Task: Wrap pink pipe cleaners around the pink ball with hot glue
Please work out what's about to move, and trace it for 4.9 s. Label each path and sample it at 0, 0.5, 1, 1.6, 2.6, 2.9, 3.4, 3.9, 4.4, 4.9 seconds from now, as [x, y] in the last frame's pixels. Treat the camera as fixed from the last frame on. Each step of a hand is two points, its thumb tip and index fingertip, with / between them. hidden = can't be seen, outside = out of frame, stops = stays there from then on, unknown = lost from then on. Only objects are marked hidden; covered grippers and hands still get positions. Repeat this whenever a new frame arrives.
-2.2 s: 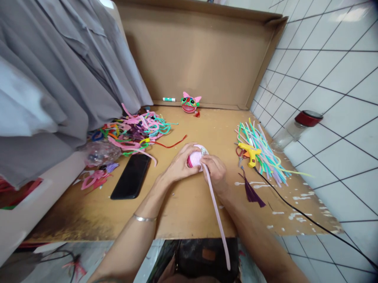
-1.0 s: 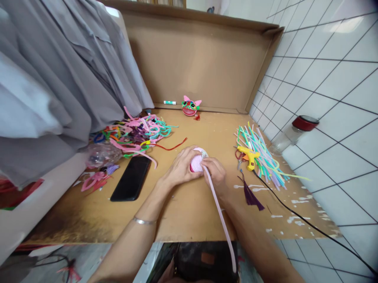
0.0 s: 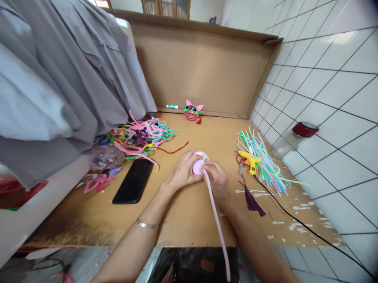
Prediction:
long pink pipe cleaner: [218, 222] [231, 212] [246, 185] [248, 184] [241, 171] [238, 168] [215, 158] [211, 153] [211, 156] [212, 158]
left hand: [204, 174]/[203, 159] [203, 174]/[201, 157] [203, 174]/[200, 157] [203, 174]/[200, 158] [199, 167]/[198, 157] stops
right hand: [203, 170]/[200, 169] [206, 171]/[206, 173] [205, 167]/[206, 170] [204, 167]/[205, 169] [202, 173]/[206, 168] [209, 171]/[211, 168] [206, 164]/[210, 169] [205, 165]/[209, 163] [206, 163]/[207, 163] [208, 163]/[209, 171]

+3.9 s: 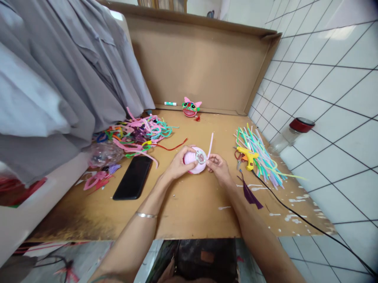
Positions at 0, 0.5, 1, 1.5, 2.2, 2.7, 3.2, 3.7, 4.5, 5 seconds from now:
long pink pipe cleaner: [210, 149] [210, 152] [211, 154] [215, 160] [222, 160] [223, 160] [220, 158] [222, 161] [222, 164] [223, 164]
yellow hot glue gun: [249, 156] [249, 156] [249, 156] [249, 156] [249, 156] [249, 156] [249, 156] [247, 154] [240, 154] [239, 157]
left hand: [196, 164]/[195, 154] [196, 164]/[194, 154] [198, 164]/[196, 154] [201, 165]/[200, 154] [204, 157]/[202, 148] [203, 158]/[201, 149] [199, 156]/[196, 149] [200, 159]/[197, 152] [201, 162]/[200, 153] [201, 162]/[200, 153]
right hand: [204, 161]/[208, 159] [205, 159]/[206, 159] [207, 159]/[208, 167] [215, 159]/[215, 167] [167, 227]/[157, 228] [163, 244]/[161, 234] [207, 205]/[205, 202] [248, 164]/[251, 160] [241, 163]/[245, 158] [258, 147]/[271, 149]

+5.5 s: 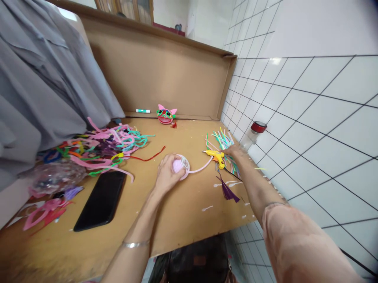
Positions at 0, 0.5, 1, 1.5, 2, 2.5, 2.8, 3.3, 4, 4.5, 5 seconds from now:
bundle of pastel pipe cleaners: [225, 145] [222, 146] [219, 147] [218, 145] [217, 145] [227, 154] [225, 150] [230, 156] stops
green pipe cleaner: hidden hidden hidden hidden [210, 125] [232, 107] hidden hidden hidden hidden hidden
left hand: [182, 169]/[181, 160] [183, 169]/[181, 160] [182, 168]/[181, 159] [183, 169]/[182, 160] [183, 169]/[181, 160] [183, 168]/[181, 159] [183, 169]/[182, 159] [179, 166]/[175, 157] [177, 165]/[175, 158] [172, 158]/[174, 157] [180, 163]/[175, 158]

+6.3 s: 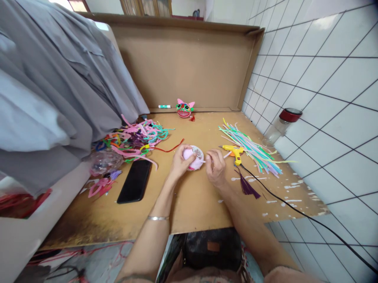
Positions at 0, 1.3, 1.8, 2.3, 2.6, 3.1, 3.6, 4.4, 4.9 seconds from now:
long pink pipe cleaner: [224, 156] [221, 151] stops
right hand: [209, 157]/[204, 154] [203, 154]/[204, 157] [200, 157]/[205, 158] [199, 158]/[205, 159] [199, 158]/[205, 159] [199, 158]/[204, 159] [200, 157]/[205, 159] stops

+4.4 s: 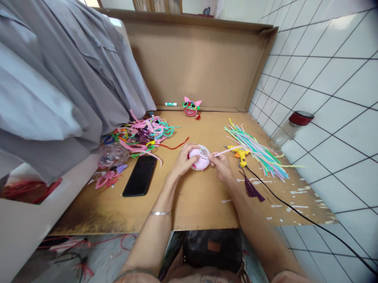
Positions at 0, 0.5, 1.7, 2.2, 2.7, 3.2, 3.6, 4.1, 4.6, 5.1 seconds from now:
long pink pipe cleaner: [226, 151] [226, 151] [222, 196] [224, 191] [224, 187] [235, 178] [243, 169] [234, 186] [226, 192] [228, 188]
yellow hot glue gun: [241, 154] [241, 154] [241, 154] [237, 150] [241, 143] [225, 145] [223, 145] [221, 146] [219, 146] [225, 144]
left hand: [197, 157]/[200, 150] [198, 162]/[200, 146] [206, 166]/[201, 148] [204, 166]/[202, 148] [205, 166]/[202, 147] [204, 163]/[199, 146] [204, 162]/[199, 146] [203, 165]/[201, 147] stops
right hand: [207, 155]/[210, 158] [207, 155]/[210, 158] [212, 156]/[214, 153] [235, 153]/[246, 153] [237, 151]/[244, 149] [226, 152]/[229, 147] [223, 154]/[227, 148] [221, 154]/[224, 149] [220, 155]/[222, 147] [225, 153]/[228, 149]

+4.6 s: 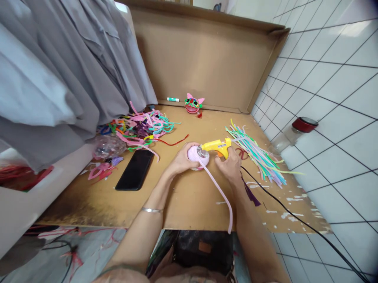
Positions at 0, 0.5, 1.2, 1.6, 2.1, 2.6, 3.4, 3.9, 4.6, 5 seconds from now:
long pink pipe cleaner: [222, 193] [225, 189] [222, 195] [223, 195] [234, 198] [235, 196] [247, 149] [247, 142] [243, 144] [240, 145]
yellow hot glue gun: [219, 146] [225, 145] [222, 155] [229, 160] [229, 160] [229, 160] [229, 160] [229, 160] [223, 155] [225, 152]
left hand: [200, 166]/[199, 146] [200, 164]/[199, 146] [201, 167]/[201, 147] [202, 168]/[203, 149] [202, 168]/[204, 150] [202, 169]/[205, 148] [204, 170]/[206, 152] [203, 168]/[205, 151] [201, 162]/[198, 145] [200, 161]/[197, 144]
right hand: [219, 156]/[221, 148] [224, 154]/[228, 150] [221, 159]/[230, 154] [203, 160]/[202, 155] [203, 161]/[198, 160] [205, 162]/[198, 161] [210, 150]/[209, 151] [208, 151]/[207, 151] [220, 158]/[233, 157] [225, 156]/[233, 153]

